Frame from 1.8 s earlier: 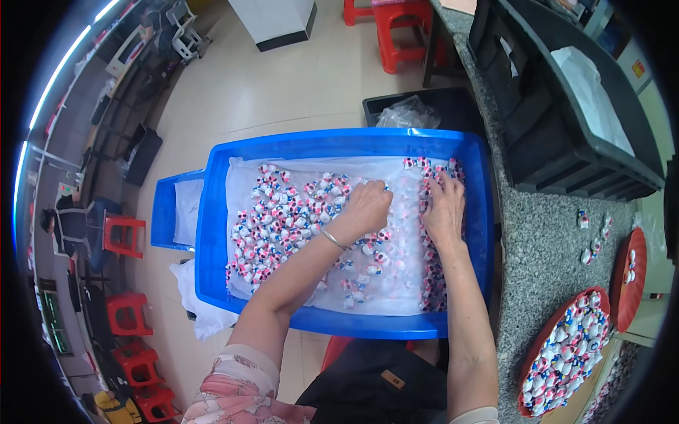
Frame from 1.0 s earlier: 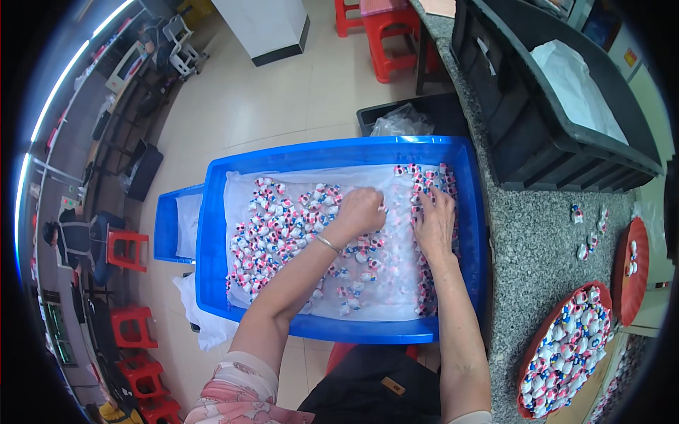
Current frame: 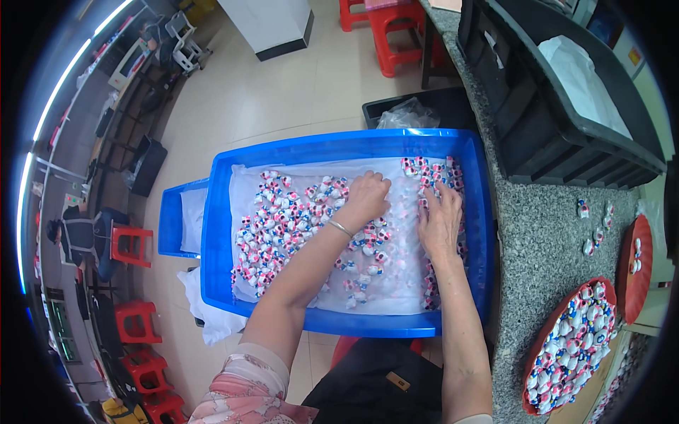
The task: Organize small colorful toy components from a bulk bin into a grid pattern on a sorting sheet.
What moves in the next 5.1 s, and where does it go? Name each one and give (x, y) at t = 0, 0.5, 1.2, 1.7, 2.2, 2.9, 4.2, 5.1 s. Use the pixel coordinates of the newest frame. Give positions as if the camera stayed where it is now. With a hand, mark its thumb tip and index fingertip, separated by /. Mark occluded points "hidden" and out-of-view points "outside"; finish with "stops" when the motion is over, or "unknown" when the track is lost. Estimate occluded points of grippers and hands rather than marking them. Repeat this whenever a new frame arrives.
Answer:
small white, pink and blue toy figure: (384, 183) (409, 183) stops
small white, pink and blue toy figure: hidden hidden (371, 212) (388, 194) (413, 197) (413, 197) hidden hidden
small white, pink and blue toy figure: hidden hidden hidden hidden (383, 220) (404, 212) (411, 206) (411, 206)
left hand: (386, 200)/(383, 192) (413, 192)/(412, 181) (367, 202)/(373, 196) (384, 201)/(387, 191) (394, 192)/(388, 183) (402, 221)/(408, 208) (405, 214)/(399, 205) (401, 233)/(406, 218)
right hand: (425, 212)/(428, 190) (426, 214)/(427, 193) (429, 214)/(431, 194) (429, 220)/(431, 200) (432, 227)/(428, 202) (434, 236)/(435, 215) (431, 236)/(433, 217) (431, 243)/(434, 224)

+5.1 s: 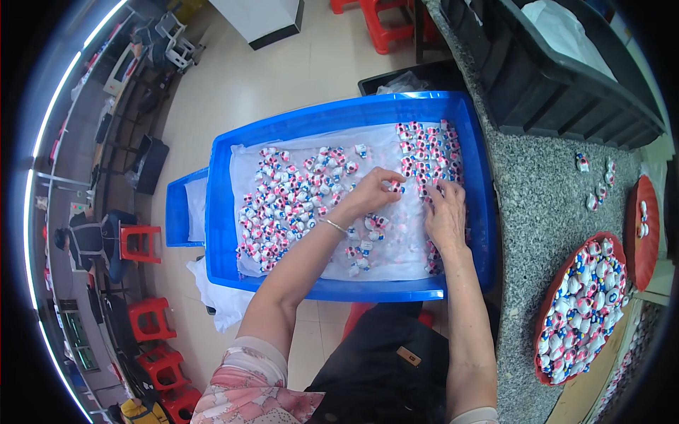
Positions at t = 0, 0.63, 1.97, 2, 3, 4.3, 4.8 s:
small white, pink and blue toy figure: hidden hidden hidden hidden hidden (368, 190) (394, 206)
left hand: (399, 198)/(403, 183) (381, 175)/(380, 162) (378, 225)/(386, 216) (379, 225)/(387, 216) (410, 208)/(412, 196) (415, 229)/(420, 213) (376, 191)/(369, 185)
right hand: (430, 207)/(431, 187) (433, 207)/(433, 188) (437, 211)/(429, 189) (438, 213)/(431, 191) (429, 223)/(418, 206) (431, 236)/(420, 219) (444, 236)/(435, 213)

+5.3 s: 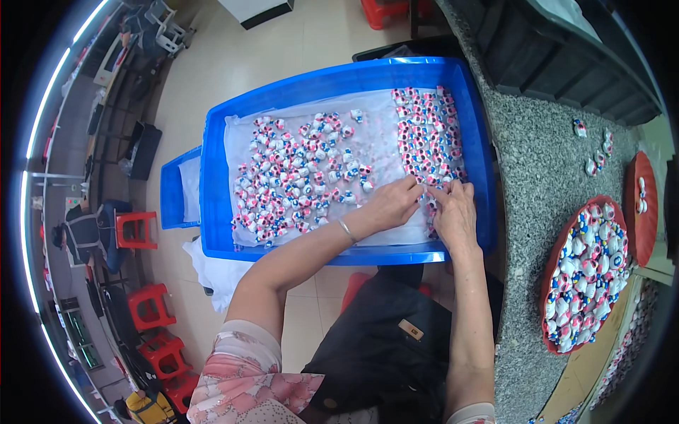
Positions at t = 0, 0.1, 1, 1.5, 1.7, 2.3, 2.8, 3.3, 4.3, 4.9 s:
small white, pink and blue toy figure: hidden hidden hidden hidden hidden hidden hidden hidden (379, 219) (414, 237)
left hand: (416, 207)/(420, 194) (420, 207)/(425, 194) (381, 198)/(391, 190) (413, 220)/(423, 212) (408, 221)/(421, 211) (364, 232)/(367, 229) (407, 240)/(419, 227) (411, 238)/(426, 225) (371, 222)/(376, 216) (407, 243)/(421, 238)
right hand: (441, 207)/(431, 189) (442, 210)/(432, 192) (447, 211)/(440, 192) (443, 211)/(440, 193) (444, 212)/(441, 195) stops

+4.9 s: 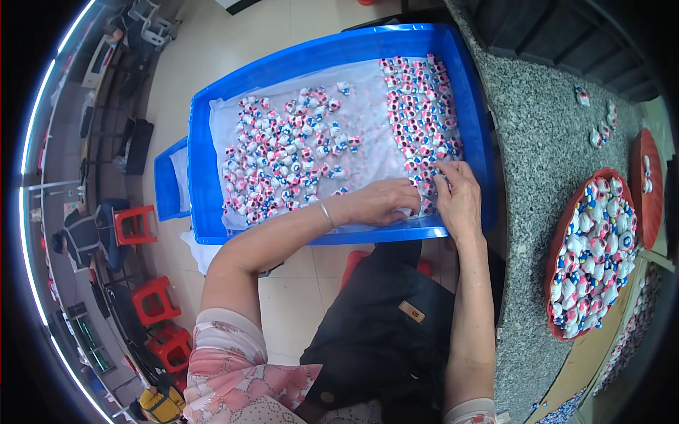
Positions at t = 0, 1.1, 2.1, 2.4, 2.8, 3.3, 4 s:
small white, pink and blue toy figure: hidden (370, 121) (371, 69) (371, 69) hidden hidden hidden
small white, pink and blue toy figure: (344, 88) (344, 88) (345, 93) (358, 85) (374, 75) stops
left hand: (401, 217)/(415, 212) (364, 126)/(370, 118) (345, 97)/(345, 93) (344, 95)/(353, 91) (372, 83)/(373, 76) (368, 79)/(368, 72) (370, 98)/(373, 87)
right hand: (441, 178)/(439, 164) (405, 113)/(398, 96) (392, 89)/(379, 66) (405, 97)/(392, 74) (397, 103)/(386, 82) (393, 94)/(379, 77) (411, 110)/(400, 87)

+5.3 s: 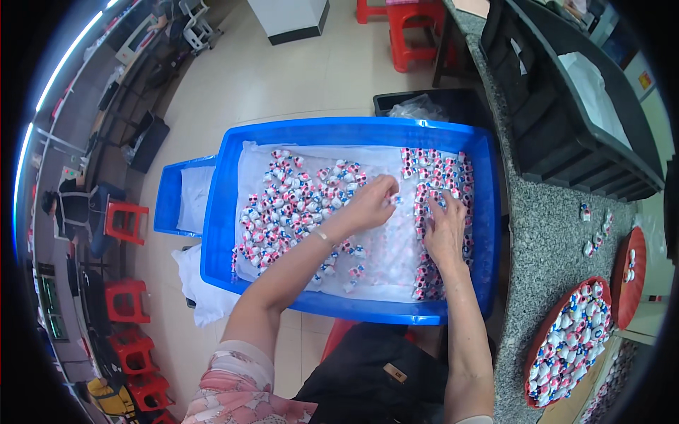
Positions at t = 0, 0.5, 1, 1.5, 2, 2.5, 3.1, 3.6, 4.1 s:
small white, pink and blue toy figure: (395, 199) (404, 183) (405, 183) hidden hidden hidden hidden hidden hidden
small white, pink and blue toy figure: hidden hidden (362, 207) (404, 194) (406, 194) (406, 194) hidden hidden hidden
left hand: (391, 205)/(394, 191) (407, 189)/(405, 178) (358, 229)/(365, 226) (404, 198)/(403, 191) (389, 185)/(390, 182) (362, 214)/(371, 208) (404, 210)/(403, 204) (363, 247)/(372, 241) (397, 238)/(401, 225)
right hand: (432, 223)/(431, 200) (429, 223)/(430, 203) (428, 226)/(429, 204) (424, 223)/(421, 203) (418, 217)/(414, 198) (429, 233)/(427, 213) (420, 224)/(415, 206) (431, 225)/(424, 203) (432, 238)/(430, 218)

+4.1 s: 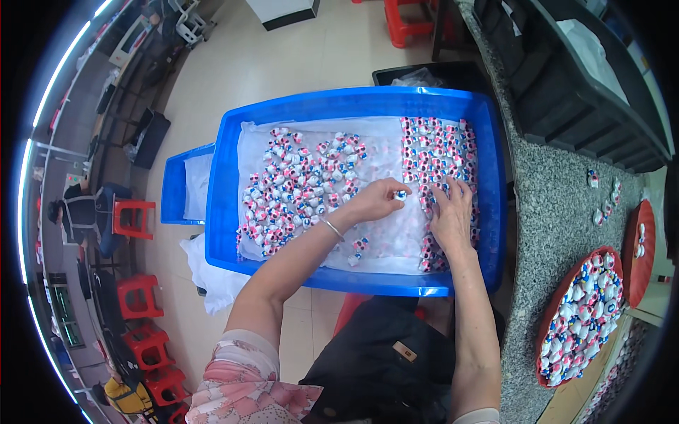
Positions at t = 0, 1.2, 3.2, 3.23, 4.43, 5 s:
small white, pink and blue toy figure: (400, 195) (413, 189) hidden hidden hidden hidden
small white, pink and blue toy figure: (361, 244) (381, 225) hidden hidden hidden hidden
small white, pink and blue toy figure: hidden hidden hidden hidden (350, 219) (377, 205)
left hand: (402, 209)/(406, 196) (380, 234)/(384, 224) (395, 210)/(393, 202) (387, 208)/(383, 199) (419, 224)/(415, 216) (368, 211)/(375, 202)
right hand: (439, 209)/(435, 188) (440, 214)/(441, 194) (440, 231)/(431, 216) (443, 231)/(434, 216) (445, 234)/(438, 218) (439, 244)/(427, 238)

